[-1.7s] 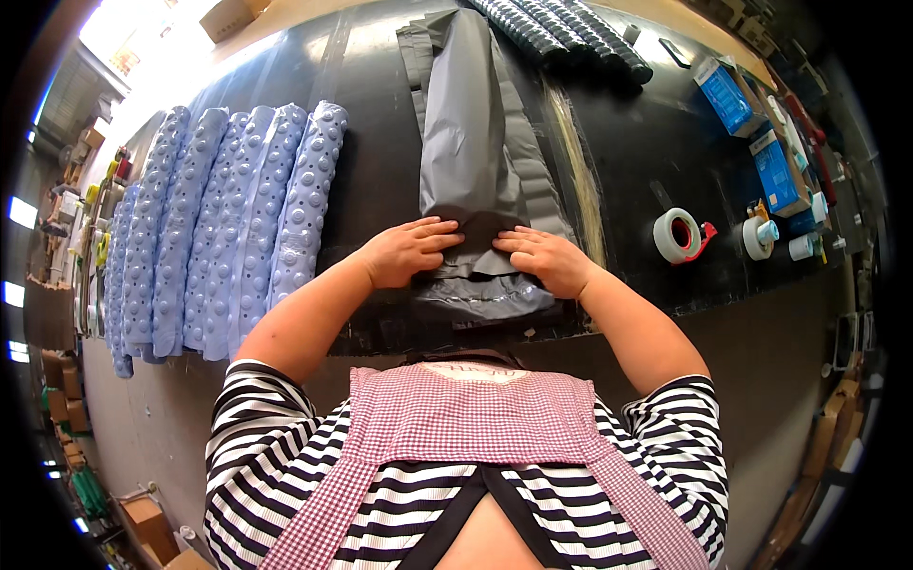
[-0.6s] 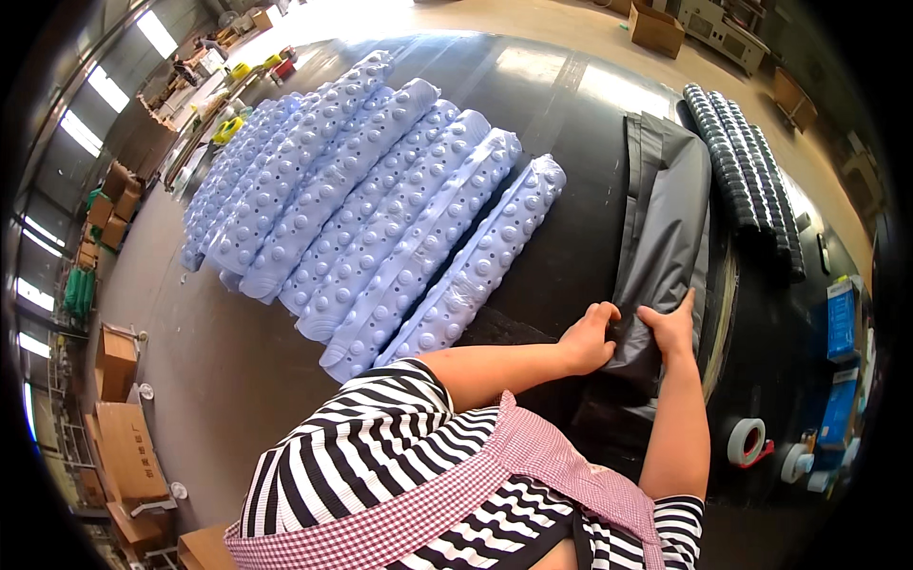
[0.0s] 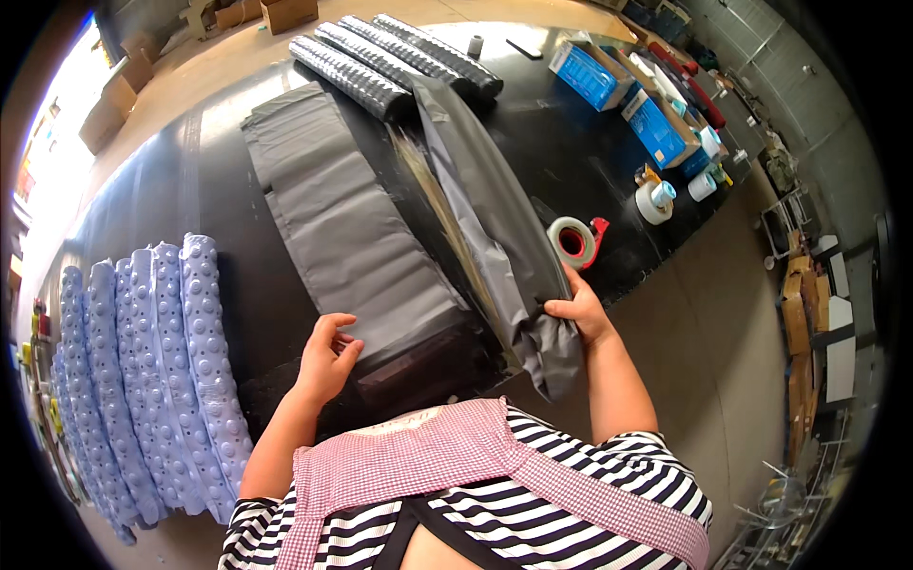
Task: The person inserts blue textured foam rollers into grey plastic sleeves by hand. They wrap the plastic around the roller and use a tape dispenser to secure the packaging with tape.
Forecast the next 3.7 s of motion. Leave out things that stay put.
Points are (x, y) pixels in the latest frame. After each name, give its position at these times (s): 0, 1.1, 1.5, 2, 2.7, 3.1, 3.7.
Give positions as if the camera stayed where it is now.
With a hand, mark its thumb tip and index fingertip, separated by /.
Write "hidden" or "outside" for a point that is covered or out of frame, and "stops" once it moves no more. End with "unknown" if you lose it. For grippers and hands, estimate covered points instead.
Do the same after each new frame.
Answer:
grey plastic-wrapped roll: (492, 221) (575, 194) (606, 198) stops
red tape dispenser: (575, 242) (640, 198) (540, 243) (537, 252) (547, 240) (535, 259) (559, 228)
blue textured roll: (208, 363) (208, 363) (208, 363) (231, 385) (247, 398) (250, 395) (264, 385)
left hand: (358, 346)/(352, 323) (611, 241)/(572, 208) (489, 341)/(495, 327) (247, 431)/(227, 412) (243, 425)/(266, 411) (245, 422)/(270, 406) (253, 401)/(282, 385)
right hand: (543, 309)/(538, 258) (625, 232)/(635, 215) (558, 270)/(557, 255) (547, 256)/(557, 234) (572, 237)/(585, 231) (518, 264)/(524, 241) (567, 230)/(569, 234)

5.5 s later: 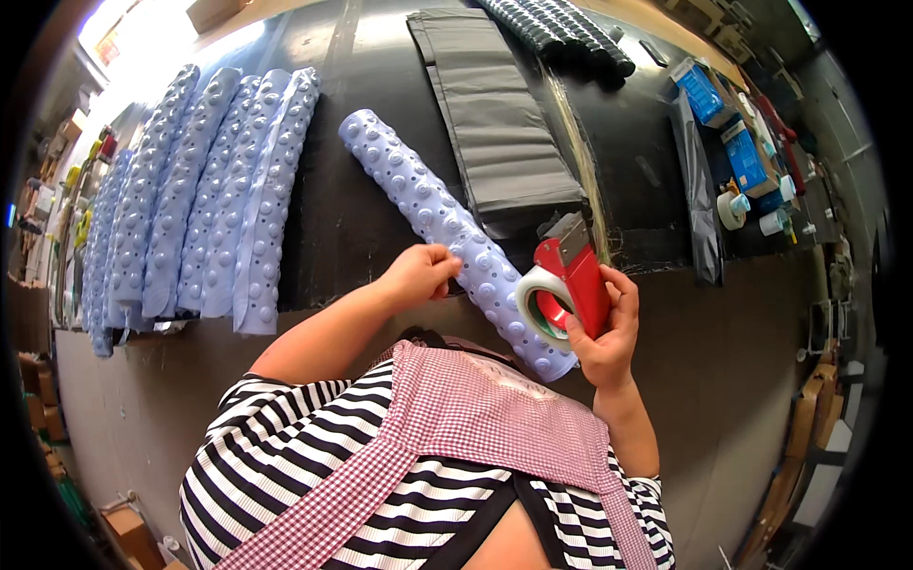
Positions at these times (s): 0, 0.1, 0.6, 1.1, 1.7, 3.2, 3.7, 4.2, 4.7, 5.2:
red tape dispenser: (561, 289) (554, 280) (547, 269) (621, 244) (651, 207) stops
blue textured roll: (454, 238) (447, 232) (447, 232) (447, 232) (447, 232) (447, 232) (447, 232) (447, 232) (436, 220) (435, 219)
strip of clear tape: hidden hidden (494, 207) (557, 236) (649, 287) (439, 180) (443, 176) (439, 202) (437, 208) hidden
left hand: (461, 257)/(458, 273) (482, 206)/(502, 237) (490, 168)/(495, 175) (598, 230)/(614, 229) (656, 238)/(649, 241) (402, 137)/(398, 136) (402, 127)/(399, 130) (413, 155)/(399, 146) (411, 161)/(389, 132) (436, 182)/(448, 165)
right hand: (568, 319)/(601, 267) (559, 314)/(593, 263) (562, 315)/(563, 265) (622, 269)/(635, 234) (688, 205)/(640, 178) (479, 229)/(498, 216) (496, 226)/(513, 213) (477, 241)/(497, 226) (477, 254)/(511, 231) (432, 224)/(458, 180)

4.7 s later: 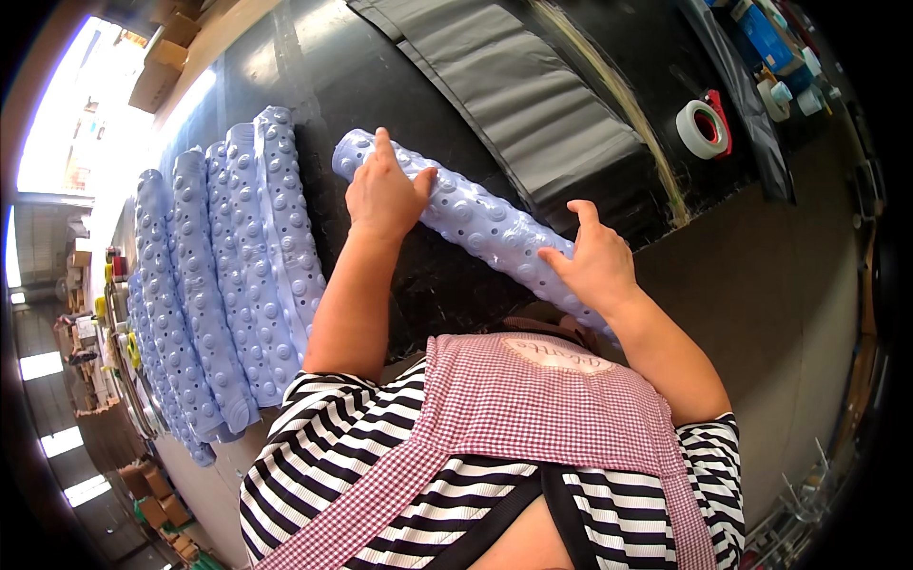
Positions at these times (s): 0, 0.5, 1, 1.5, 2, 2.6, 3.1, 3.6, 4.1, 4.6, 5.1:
blue textured roll: (485, 225) (484, 227) (493, 228) (507, 244) (649, 192) (679, 248) (656, 221) (620, 238) (607, 200) (492, 218) (433, 200)
grey plastic sleeve: (506, 88) (506, 88) (506, 88) (506, 88) (506, 88) (539, 62) (514, 61) (505, 46) (498, 13) (413, 52) (364, 104)
left hand: (429, 171)/(387, 147) (469, 188)/(474, 162) (451, 201)/(444, 164) (443, 180)/(442, 145) (495, 97)/(487, 85) (587, 184)/(583, 168) (554, 160)/(551, 156) (538, 121)/(543, 118) (517, 31)/(520, 24) (406, 110)/(415, 100) (383, 188)/(383, 186)
right hand: (546, 255)/(574, 213) (485, 241)/(496, 181) (514, 287)/(527, 211) (578, 332)/(583, 265) (680, 404)/(675, 342) (718, 361)/(681, 339) (683, 360)/(689, 312) (684, 361)/(695, 304) (648, 283)/(642, 221) (499, 179)/(506, 145) (469, 192)/(470, 197)

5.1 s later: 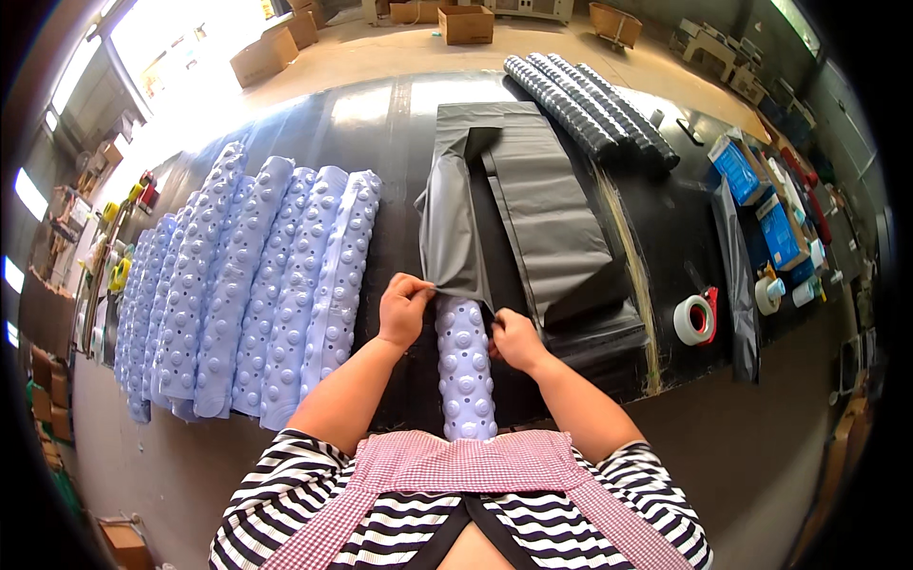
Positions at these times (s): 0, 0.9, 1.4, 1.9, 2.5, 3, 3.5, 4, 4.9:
grey plastic sleeve: (455, 221) (446, 268) (455, 325) (444, 300) (440, 291) (442, 258) (449, 270) (454, 258) (750, 264)
left hand: (433, 291)/(433, 289) (435, 370)/(412, 329) (456, 431)/(451, 417) (434, 459)/(434, 459) (403, 380)/(407, 368) (427, 374)/(434, 367) (419, 363)/(417, 374) (451, 368)/(436, 339) (671, 360)/(688, 340)
right hand: (495, 322)/(493, 326) (505, 393)/(503, 396) (503, 428)/(503, 433) (518, 424)/(511, 425) (507, 373)/(502, 371) (503, 346)/(495, 346) (485, 349)/(500, 361) (456, 332)/(497, 281) (756, 336)/(762, 295)

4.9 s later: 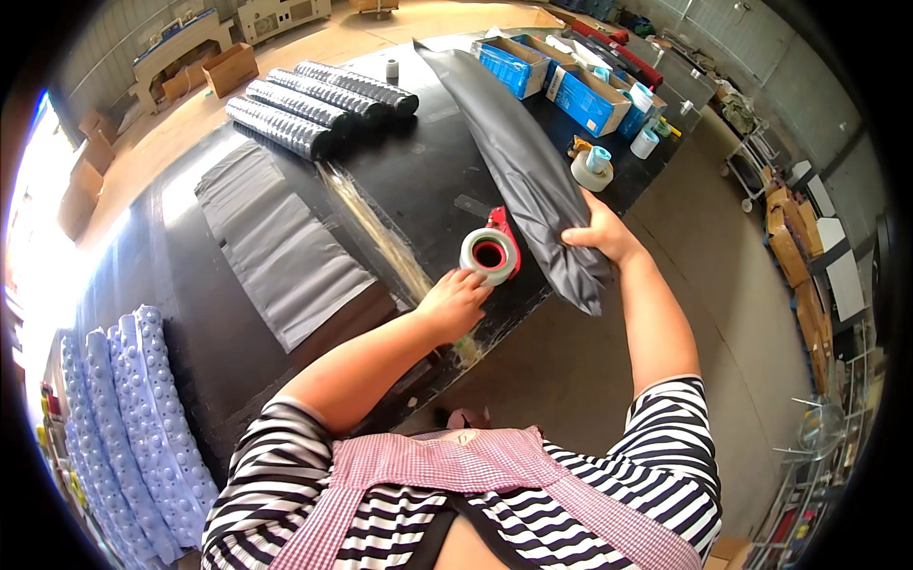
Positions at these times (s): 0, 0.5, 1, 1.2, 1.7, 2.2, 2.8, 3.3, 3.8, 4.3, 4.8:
red tape dispenser: (491, 252) (471, 275) (468, 272) (488, 238) (622, 205) (588, 186) (597, 203) (577, 216) stops
grey plastic sleeve: (521, 164) (503, 178) (494, 189) stops
blue textured roll: (171, 420) (171, 420) (171, 420) (171, 420) (171, 420) (171, 420) (171, 420) (172, 431) (214, 420) (204, 431) (203, 432)
left hand: (479, 317)/(488, 286) (480, 316)/(477, 282) (480, 324)/(483, 300) (489, 327)/(512, 303) (351, 365)/(328, 324) (364, 365)/(348, 333) (378, 351)/(356, 319) (220, 482)/(183, 456) (232, 464)/(211, 447) (267, 472)/(210, 451) (270, 475)/(208, 452)
right hand: (563, 242)/(557, 188) (521, 241)/(529, 204) (479, 287)/(479, 283) (498, 252)/(492, 246) (623, 214)/(624, 223) (579, 216)/(592, 205) (571, 212)/(556, 192) (549, 212)/(555, 187) (549, 256)/(555, 225) (554, 259)/(560, 228) (554, 264)/(561, 232)

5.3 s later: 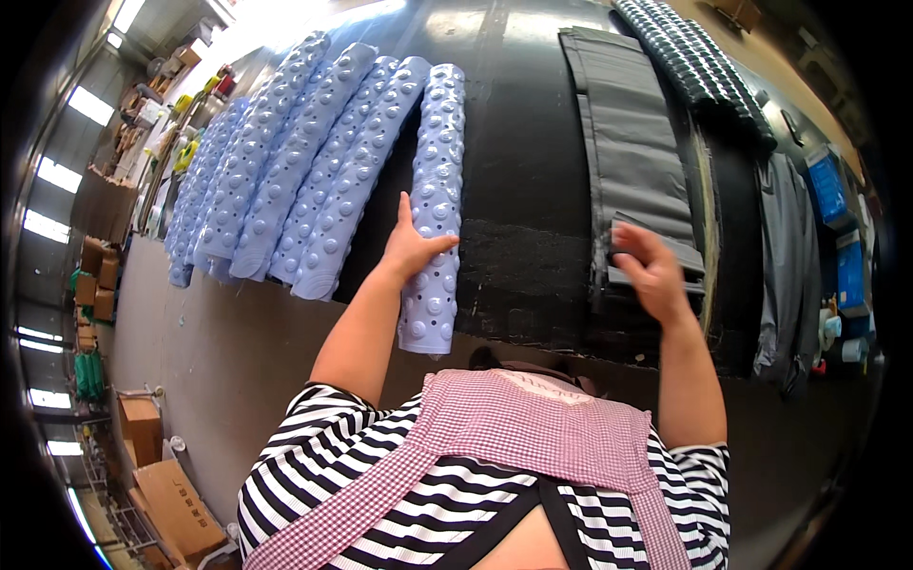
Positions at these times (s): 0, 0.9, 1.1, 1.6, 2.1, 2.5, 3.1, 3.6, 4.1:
blue textured roll: (437, 207) (716, 373) (723, 379) (724, 360) (677, 355) (663, 353) (642, 263) (536, 221) (524, 269)
grey plastic sleeve: (633, 154) (633, 154) (633, 154) (639, 175) (631, 154) (644, 148) (600, 65) (570, 58) (550, 158)
left hand: (452, 243)/(402, 198) (634, 292)/(636, 263) (621, 365)/(622, 356) (637, 326)/(646, 311) (637, 269)/(634, 264) (651, 240)/(651, 238) (588, 83)/(590, 79) (500, 94)/(514, 92) (504, 256)/(501, 259)
right hand: (621, 264)/(627, 225) (691, 462)/(682, 406) (688, 474)/(677, 417) (689, 465)/(679, 407) (647, 455)/(663, 406) (631, 454)/(684, 413) (631, 254)/(640, 217) (581, 127)/(590, 112) (557, 306)/(565, 304)

